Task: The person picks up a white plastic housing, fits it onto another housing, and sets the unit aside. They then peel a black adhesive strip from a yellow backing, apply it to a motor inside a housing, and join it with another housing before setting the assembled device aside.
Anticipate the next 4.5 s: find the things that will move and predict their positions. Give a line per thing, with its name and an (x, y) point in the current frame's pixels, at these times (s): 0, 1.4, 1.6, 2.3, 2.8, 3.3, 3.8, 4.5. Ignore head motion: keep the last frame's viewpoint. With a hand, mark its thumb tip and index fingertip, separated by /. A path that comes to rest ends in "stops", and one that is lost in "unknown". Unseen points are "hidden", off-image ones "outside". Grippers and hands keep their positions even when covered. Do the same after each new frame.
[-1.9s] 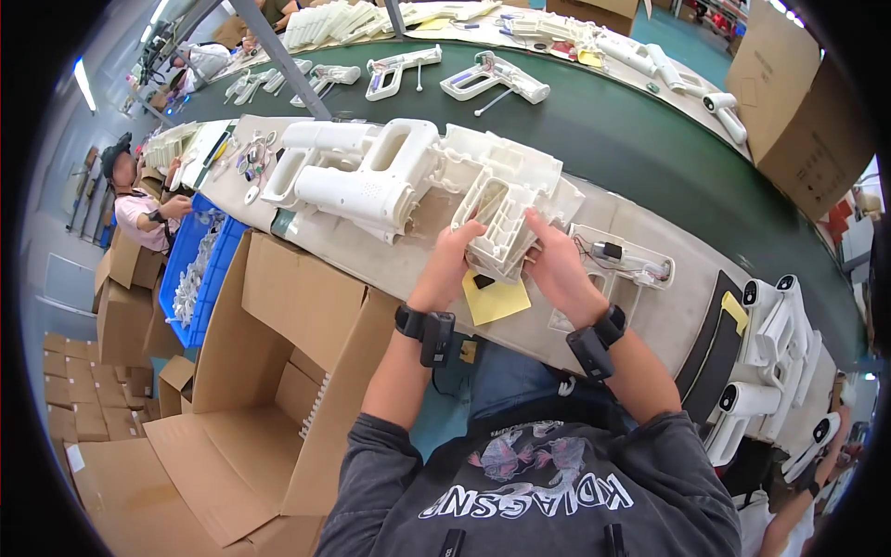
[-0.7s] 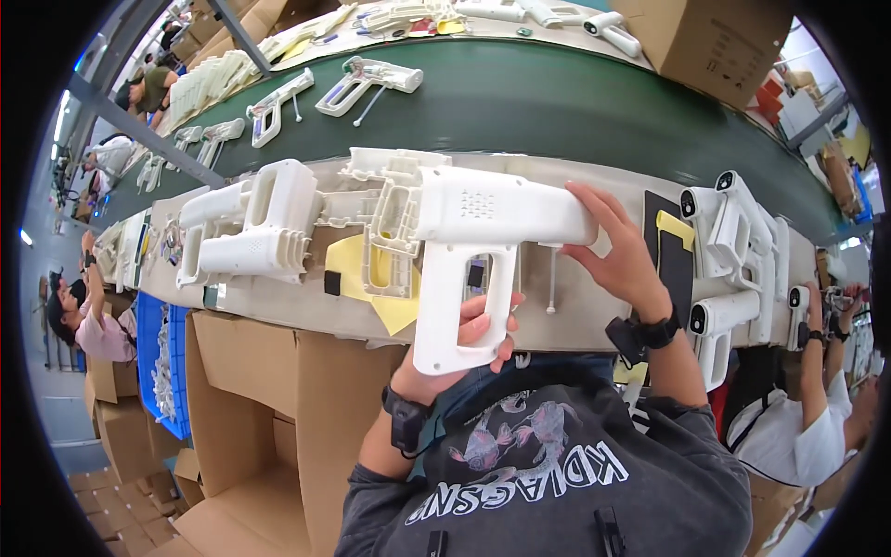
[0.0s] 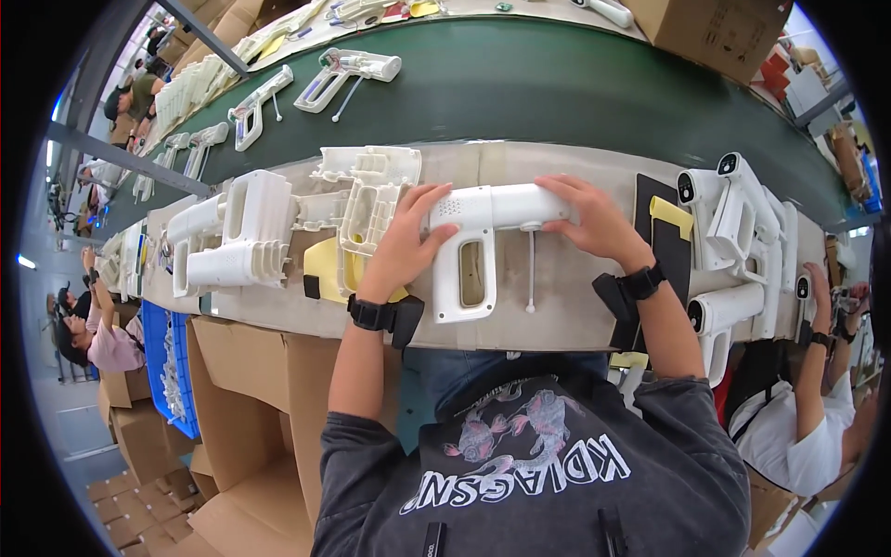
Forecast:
white plastic cover shell: (483, 226) (483, 237) (500, 274) (800, 231) (783, 213) stops
white housing with motor and wires: (490, 234) (496, 247) (517, 283) (796, 234) (782, 218) stops
white housing with motor and wires: (348, 71) (348, 71) (348, 71) (348, 71) (348, 71) (376, 72) (415, 72) (509, 231)
left hand: (454, 227)/(451, 186) (449, 253)/(463, 192) (469, 291)/(491, 219) (465, 225)/(474, 189) (384, 125)/(359, 107) (362, 107)/(325, 86) (386, 109)/(337, 85) (499, 297)/(454, 273)
right hand: (549, 226)/(538, 177) (543, 243)/(544, 193) (575, 305)/(574, 241) (805, 256)/(798, 264) (805, 267)/(804, 265) (816, 322)/(813, 308) (756, 304)/(750, 296) (616, 328)/(606, 318)

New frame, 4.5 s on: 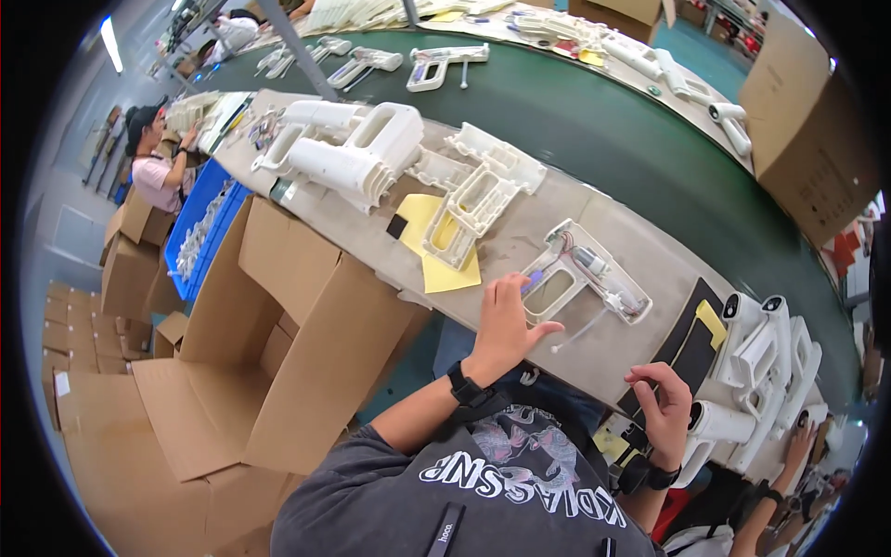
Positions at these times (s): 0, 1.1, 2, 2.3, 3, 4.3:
small yellow backing sheet: (440, 248) (474, 310) (507, 346) (493, 345) (490, 344) (513, 374)
small black adhesive pad: hidden (492, 315) (546, 305) (551, 302) (537, 277) (531, 281)
small black adhesive pad: (397, 226) (472, 315) (487, 316) (472, 317) (473, 322) (520, 354)
left hand: (551, 318)/(527, 280) (481, 335)/(479, 317) (488, 332)/(493, 323) (474, 333)/(480, 323) (475, 338)/(478, 330) (509, 374)/(510, 365)
right hand: (637, 385)/(633, 373) (507, 325)/(500, 290) (559, 300)/(539, 288) (564, 296)/(547, 285) (536, 294)/(534, 286) (523, 371)/(516, 342)

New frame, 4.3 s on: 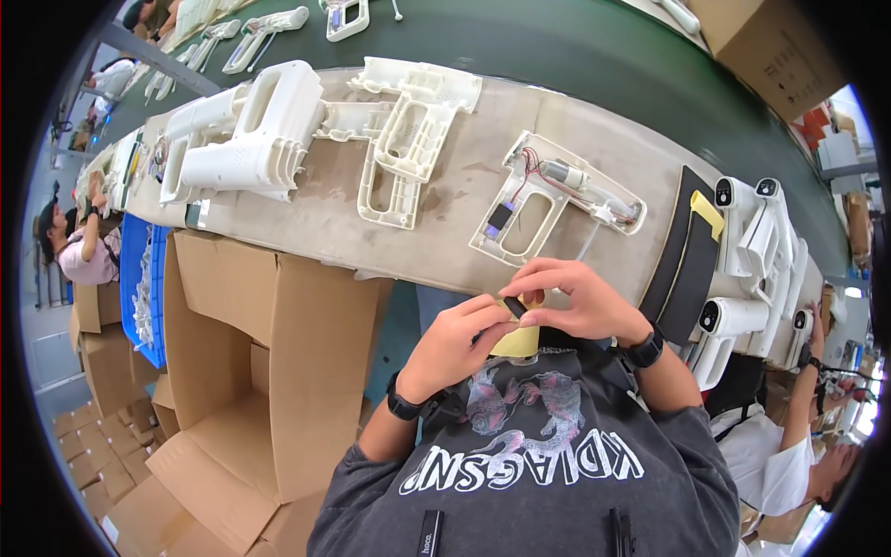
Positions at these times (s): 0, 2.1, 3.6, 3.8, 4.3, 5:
white plastic cover shell: (418, 103) (418, 103) (516, 122) (570, 170) (553, 184) (560, 191)
small yellow backing sheet: (515, 334) (576, 486) hidden hidden hidden hidden
small black adhesive pad: (515, 306) (567, 171) (567, 171) hidden hidden hidden
left hand: (508, 330)/(507, 320) (489, 186)/(499, 179) (451, 196)/(466, 149) (482, 212)/(526, 192) (528, 165)/(538, 120) (536, 182)/(548, 138)
right hand: (524, 325)/(506, 295) (600, 471)/(603, 469) (643, 221)/(683, 159) (635, 231)/(666, 166) (611, 224)/(624, 175) (610, 231)/(623, 180)

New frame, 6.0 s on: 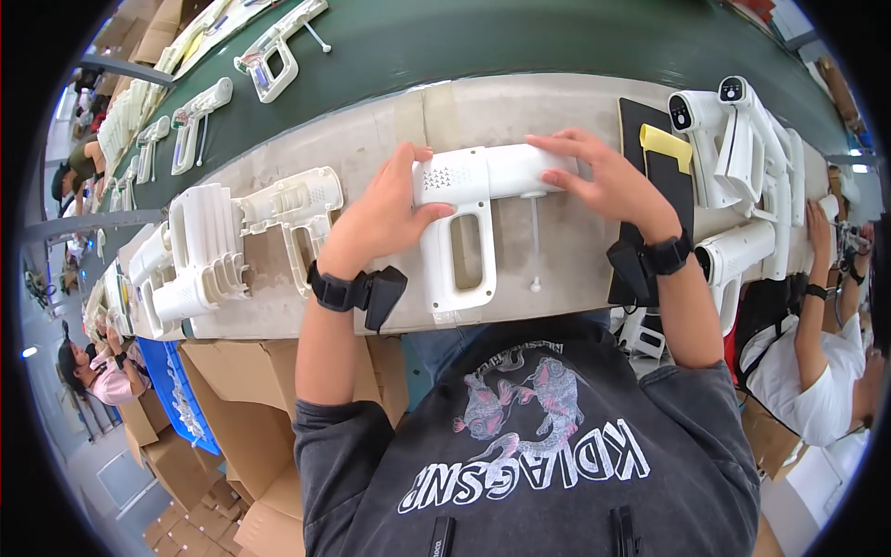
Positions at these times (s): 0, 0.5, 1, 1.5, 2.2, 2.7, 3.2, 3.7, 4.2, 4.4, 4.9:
white plastic cover shell: (476, 192) (479, 205) (536, 373) (529, 405) (542, 425) (586, 406) (850, 172) (817, 174) (835, 190) stops
white housing with motor and wires: (482, 199) (484, 187) (524, 325) (521, 358) (536, 374) (577, 364) (844, 172) (812, 176) (830, 192) stops
white housing with motor and wires: (276, 42) (276, 42) (276, 42) (276, 42) (276, 42) (276, 42) (276, 42) (276, 42) (276, 42) (276, 42) (324, 15)
left hand: (447, 204)/(428, 140) (435, 223)/(446, 157) (489, 370)/(469, 300) (498, 400)/(473, 335) (562, 365)/(532, 313) (571, 364)/(553, 294) (467, 290)/(470, 242) (478, 233)/(484, 208) (440, 172)/(433, 157) (362, 79)/(329, 73) (354, 41)/(292, 48)
right hand: (548, 178)/(537, 137) (542, 193)/(541, 161) (583, 339)/(577, 263) (576, 368)/(569, 302) (571, 308)/(549, 300) (579, 371)/(570, 297) (846, 221)/(832, 203) (798, 197)/(782, 209) (807, 227)/(822, 225) (795, 215)/(801, 205) (617, 349)/(612, 327)

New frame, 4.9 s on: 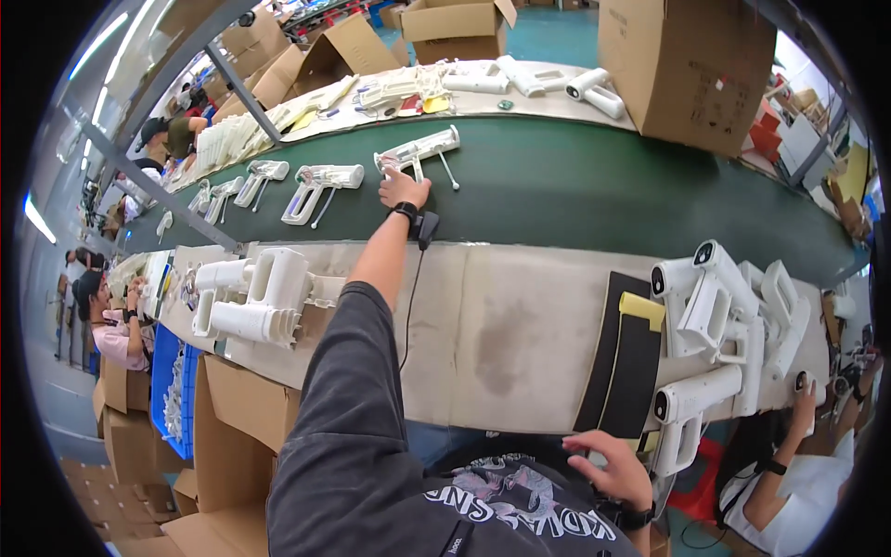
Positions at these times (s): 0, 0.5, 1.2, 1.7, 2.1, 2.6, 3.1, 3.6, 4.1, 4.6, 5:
white plastic cover shell: (327, 291) (327, 291) (327, 291) (327, 291) (327, 291) (327, 291) (327, 291) (327, 291) (327, 291) (327, 291) (350, 297)
white housing with motor and wires: (414, 153) (434, 223) (477, 325) stops
long black foam strip on yellow backing: (633, 365) (627, 362) (500, 379) (445, 426) (448, 432) (446, 428) (463, 430) (443, 446) (437, 446) (567, 420) (576, 388)
small black adhesive pad: hidden hidden hidden (446, 406) (467, 388) (483, 305) (474, 310) stops
small black adhesive pad: hidden hidden hidden hidden (439, 420) (430, 410) (451, 412) (452, 359) (444, 362) stops
left hand: (429, 181)/(383, 168) (417, 282)/(380, 252) (485, 410)/(484, 387) (452, 434)/(443, 425) (447, 447)/(446, 429) (441, 435)/(444, 414) (463, 435)/(460, 420) (437, 457)/(441, 437) (426, 448)/(433, 433) (428, 401)/(417, 353) (372, 334)/(332, 309)
right hand: (575, 462)/(572, 443) (621, 360)/(664, 333) (496, 434)/(530, 353) (470, 409)/(452, 394) (473, 398)/(464, 385) (486, 311)/(479, 295) (458, 428)/(445, 405) (469, 364)/(449, 352) (468, 367)/(441, 362) (591, 401)/(575, 366) (584, 352)/(574, 331)

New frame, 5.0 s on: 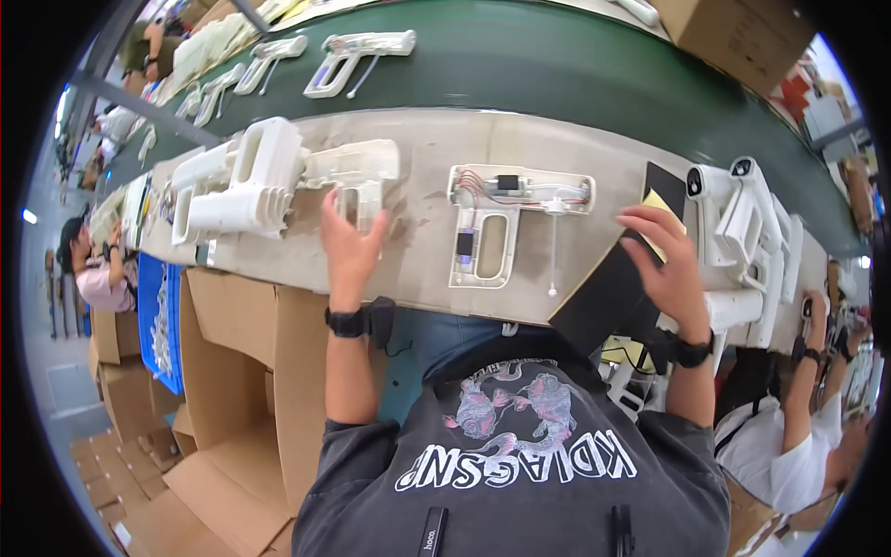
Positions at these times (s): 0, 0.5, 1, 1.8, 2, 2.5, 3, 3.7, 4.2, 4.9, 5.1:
white plastic cover shell: (356, 171) (364, 207) (494, 183) (520, 190) (518, 190) (522, 192) (527, 196) (809, 216) (799, 252) (811, 246) (811, 246)
white housing with motor and wires: (507, 199) (507, 199) (507, 199) (507, 199) (507, 199) (507, 199) (525, 202) (805, 217) (795, 255) (808, 250) (808, 250)
long black foam strip on yellow backing: (615, 285) (619, 279) (619, 279) (619, 279) (619, 279) (619, 279) (619, 279) (619, 279) (628, 277) (463, 275) (432, 293)
left hand: (380, 214)/(333, 187) (371, 258)/(341, 213) (376, 230)/(476, 211) (461, 183)/(464, 139) (474, 205)/(476, 156) (477, 209)/(479, 163) (473, 217)/(488, 152) (527, 228)/(519, 159) (602, 291)/(593, 230) (475, 280)/(456, 236) (443, 301)/(420, 258)
right hand: (632, 244)/(624, 219) (566, 235)/(555, 211) (582, 217)/(610, 142) (586, 217)/(589, 164) (581, 218)/(582, 167) (580, 212)/(581, 168) (573, 212)/(584, 181) (812, 296)/(817, 286) (794, 285)/(787, 291) (564, 176)/(556, 165) (448, 116)/(443, 106)

